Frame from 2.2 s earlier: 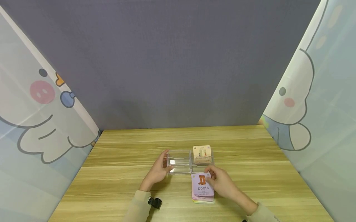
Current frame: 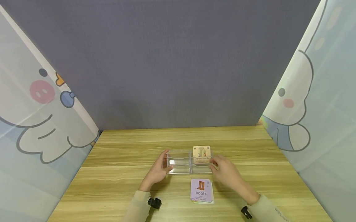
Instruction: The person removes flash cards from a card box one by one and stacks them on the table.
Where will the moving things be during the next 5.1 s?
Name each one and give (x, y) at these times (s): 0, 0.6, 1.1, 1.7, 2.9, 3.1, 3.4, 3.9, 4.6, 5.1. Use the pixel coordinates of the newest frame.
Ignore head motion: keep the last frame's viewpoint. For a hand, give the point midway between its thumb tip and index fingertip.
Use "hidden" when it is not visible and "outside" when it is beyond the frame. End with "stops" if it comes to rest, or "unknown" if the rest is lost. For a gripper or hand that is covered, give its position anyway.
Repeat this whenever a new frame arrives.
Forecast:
right hand: (211, 169) (209, 162) (208, 157) (207, 153) (206, 147) (205, 148) (203, 149) (202, 151) (202, 150) (203, 148)

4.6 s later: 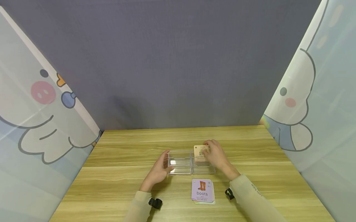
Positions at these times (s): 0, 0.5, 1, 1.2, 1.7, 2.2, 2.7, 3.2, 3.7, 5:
cream-yellow flash cards: (202, 154) (203, 151) (203, 149) (202, 148) (203, 148) (204, 149) (204, 150) (204, 152) (203, 154) (203, 162)
right hand: (203, 150) (203, 148) (203, 146) (203, 145) (203, 144) (204, 145) (205, 145) (205, 147) (204, 150) (204, 158)

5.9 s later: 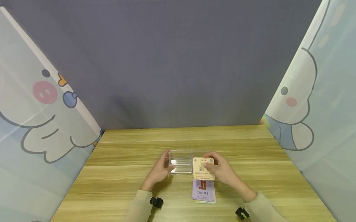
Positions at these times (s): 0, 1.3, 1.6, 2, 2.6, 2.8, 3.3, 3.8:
cream-yellow flash cards: (204, 168) (204, 177) (203, 180) (203, 182) (203, 185) (204, 186) (203, 187) hidden
right hand: (204, 165) (203, 174) (202, 177) (202, 180) (202, 182) stops

